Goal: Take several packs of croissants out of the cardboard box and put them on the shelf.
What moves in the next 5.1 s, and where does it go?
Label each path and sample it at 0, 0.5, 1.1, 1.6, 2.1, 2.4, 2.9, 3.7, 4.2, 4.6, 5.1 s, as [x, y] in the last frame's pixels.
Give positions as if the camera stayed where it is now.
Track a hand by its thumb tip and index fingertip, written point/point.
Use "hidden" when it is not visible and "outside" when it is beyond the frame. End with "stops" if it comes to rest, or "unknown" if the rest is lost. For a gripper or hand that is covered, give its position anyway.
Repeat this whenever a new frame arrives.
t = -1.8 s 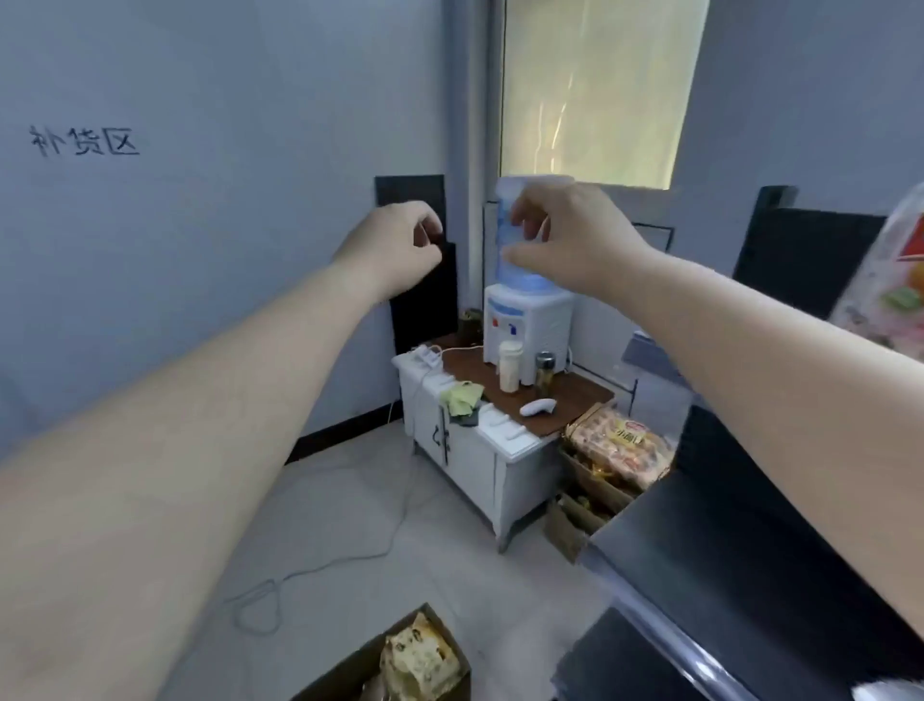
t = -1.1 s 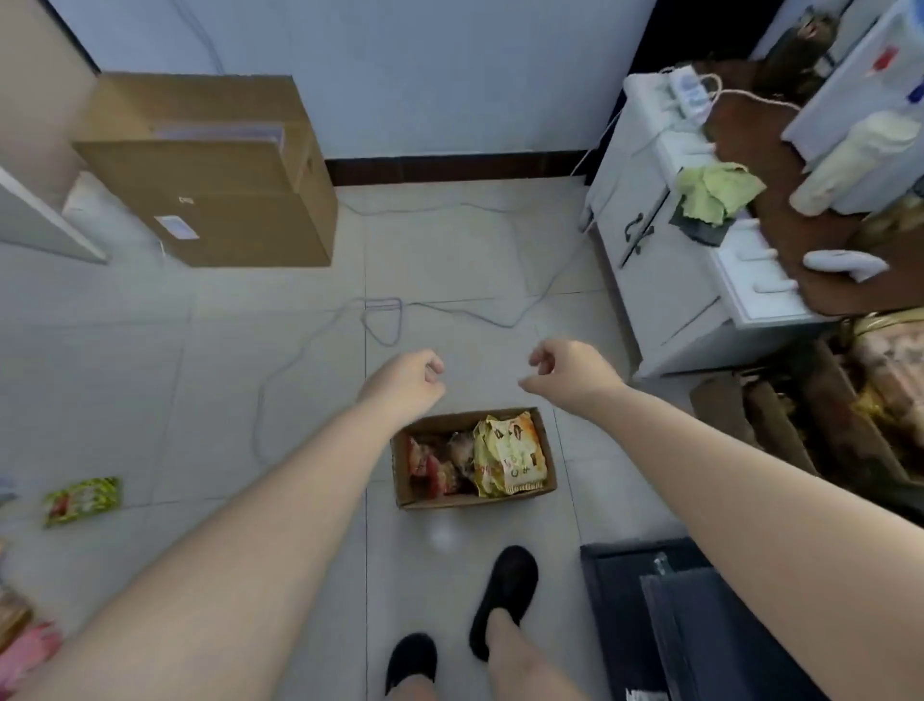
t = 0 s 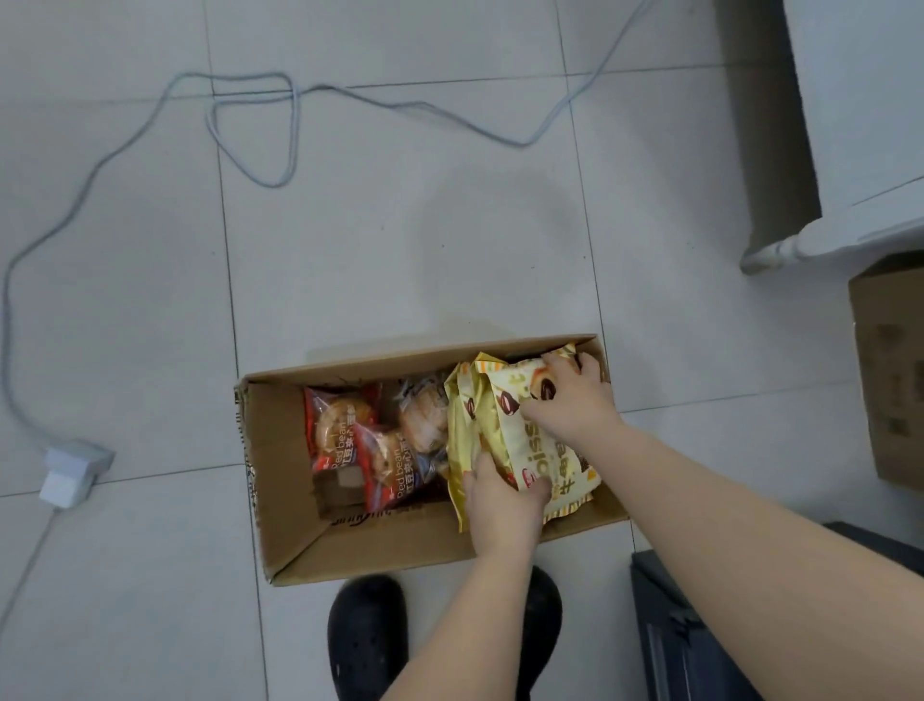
yellow croissant packs: [525, 434] [531, 438] [499, 438] hidden hidden hidden hidden hidden hidden hidden hidden
left hand: [548, 476]/[496, 445] [547, 467]/[491, 421] [415, 506]/[407, 334] unknown
right hand: [525, 402]/[546, 349] [537, 402]/[527, 347] [528, 375]/[559, 263] unknown

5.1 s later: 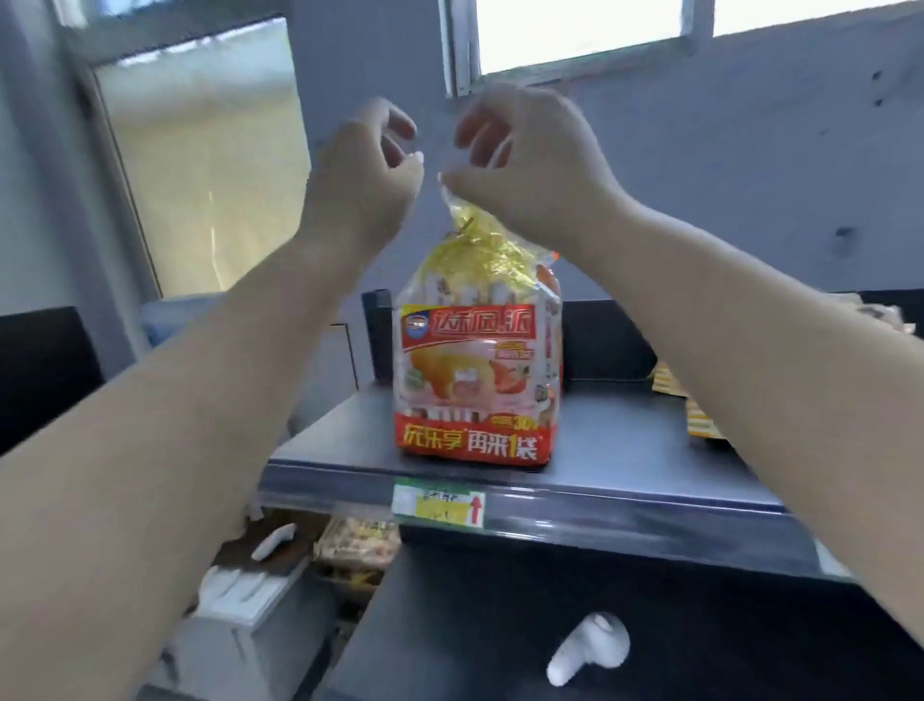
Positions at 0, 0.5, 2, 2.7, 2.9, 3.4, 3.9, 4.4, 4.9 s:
yellow croissant packs: hidden hidden outside outside outside outside [109, 353] [482, 115] [868, 306]
left hand: [414, 147]/[412, 132] outside outside outside outside outside [95, 365]/[87, 351] [461, 127]/[443, 108] [808, 315]/[765, 296]
right hand: [447, 164]/[454, 141] outside outside outside outside outside [137, 327]/[199, 314] [548, 79]/[636, 75] outside

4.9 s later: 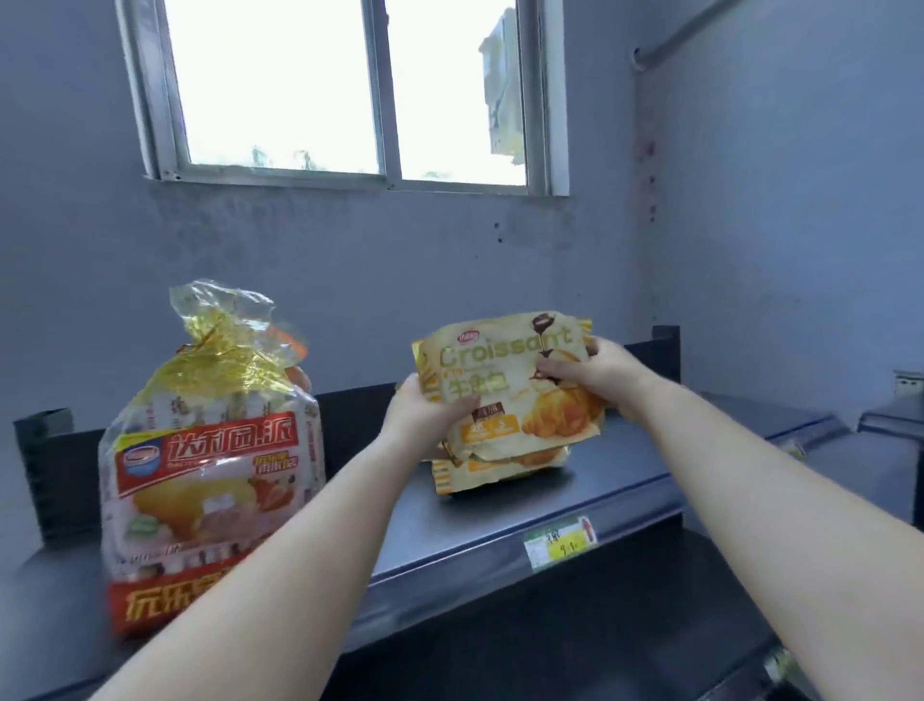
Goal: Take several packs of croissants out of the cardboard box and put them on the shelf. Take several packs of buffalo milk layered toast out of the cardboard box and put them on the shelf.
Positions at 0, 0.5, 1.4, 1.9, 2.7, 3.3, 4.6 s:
yellow croissant packs: [508, 387] [512, 443] [518, 451] [391, 432] hidden hidden hidden
left hand: [482, 397]/[457, 384] [497, 456]/[467, 440] [443, 410]/[407, 390] outside unknown
right hand: [531, 366]/[543, 356] [526, 449]/[545, 410] [516, 408]/[540, 352] [13, 402]/[17, 354] unknown

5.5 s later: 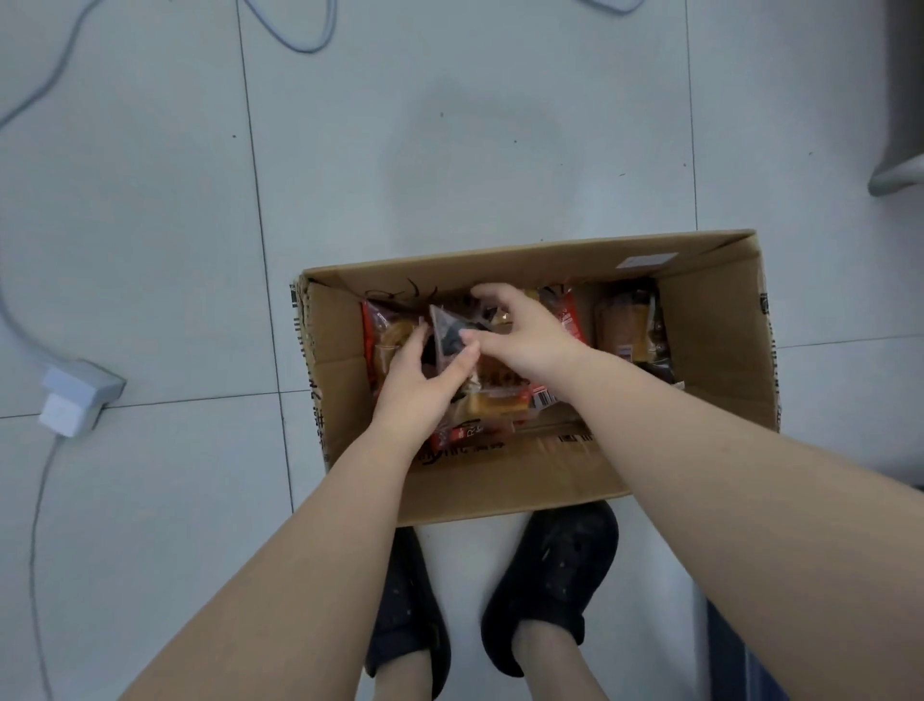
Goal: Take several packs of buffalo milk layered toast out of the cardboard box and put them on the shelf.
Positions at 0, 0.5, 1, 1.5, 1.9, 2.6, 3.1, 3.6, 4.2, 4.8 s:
stack of clear-wrapped toast packs: [488, 373] [504, 387] [511, 384] [518, 384] [520, 386] [480, 408] hidden hidden hidden hidden
clear-wrapped toast pack: [641, 400] [641, 400] [616, 405] [611, 394] [598, 356] [533, 380] [528, 387] [517, 378] hidden hidden
left hand: [475, 344]/[439, 318] [516, 375]/[446, 319] [523, 374]/[458, 326] [530, 376]/[449, 320] [520, 374]/[464, 350] [473, 364]/[456, 344] [530, 377]/[469, 345] [528, 360]/[475, 354] unknown
right hand: [462, 328]/[466, 286] [549, 335]/[549, 298] [614, 405]/[605, 372] [634, 388]/[621, 354] [609, 362]/[629, 353] [534, 376]/[566, 344] [550, 350]/[558, 332] [527, 340]/[515, 356] unknown

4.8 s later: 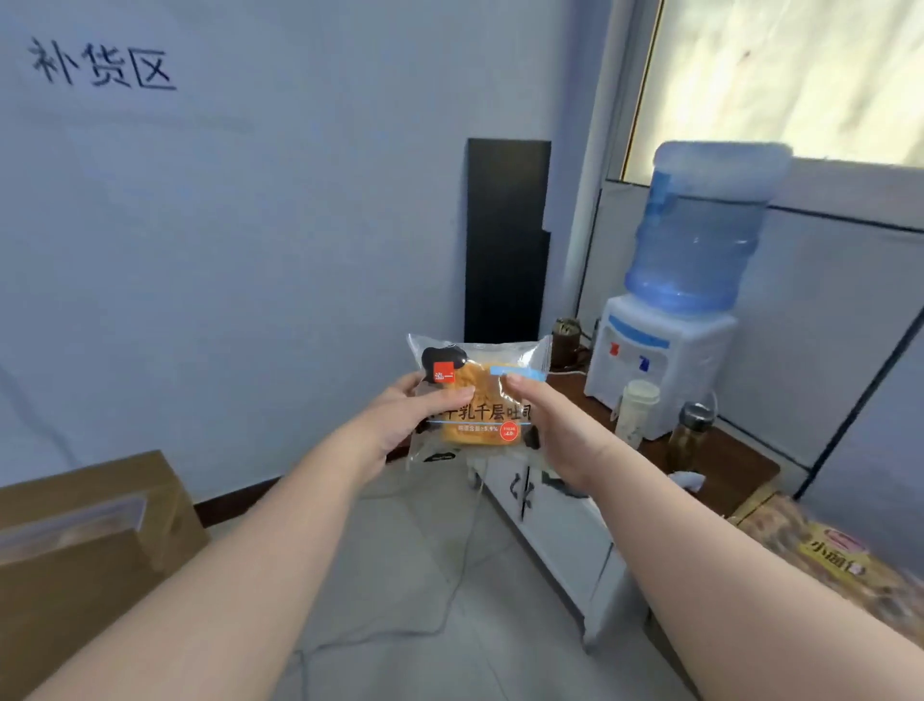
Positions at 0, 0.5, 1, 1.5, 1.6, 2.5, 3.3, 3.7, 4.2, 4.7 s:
clear-wrapped toast pack: [479, 402] outside hidden hidden hidden hidden hidden hidden hidden hidden

